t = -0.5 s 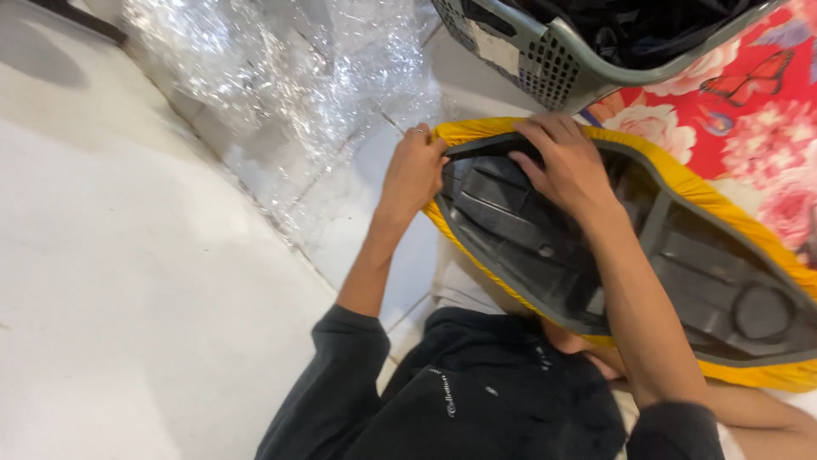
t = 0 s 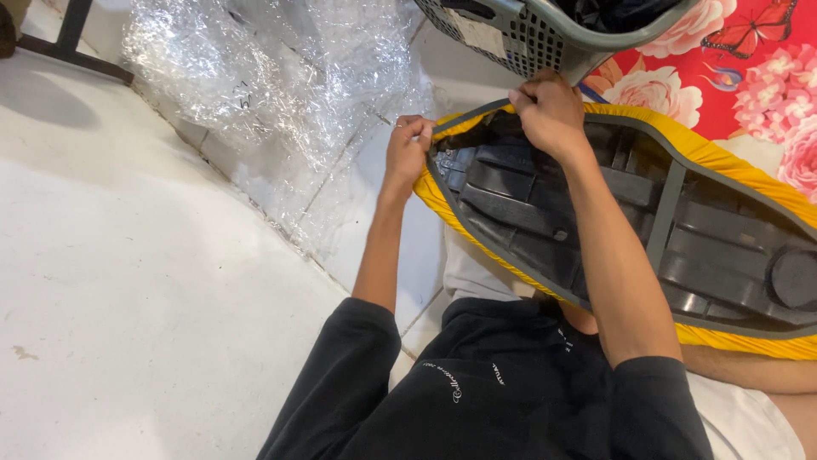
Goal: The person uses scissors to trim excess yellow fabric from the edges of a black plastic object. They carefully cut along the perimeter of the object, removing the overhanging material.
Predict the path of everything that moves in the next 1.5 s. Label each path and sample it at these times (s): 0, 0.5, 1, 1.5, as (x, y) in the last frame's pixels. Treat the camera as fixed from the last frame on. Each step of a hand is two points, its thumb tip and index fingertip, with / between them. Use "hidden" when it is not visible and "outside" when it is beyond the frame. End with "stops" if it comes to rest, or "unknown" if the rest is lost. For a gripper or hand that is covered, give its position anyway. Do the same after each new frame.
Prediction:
black motorcycle seat with yellow cover: (632, 230) (629, 231) (641, 229) (652, 234)
left hand: (431, 124)/(441, 136) (435, 126)/(436, 137) (519, 137)/(526, 105) (520, 95)/(521, 111)
right hand: (511, 90)/(518, 115) (512, 97)/(517, 110) (610, 122)/(623, 101) (619, 98)/(614, 103)

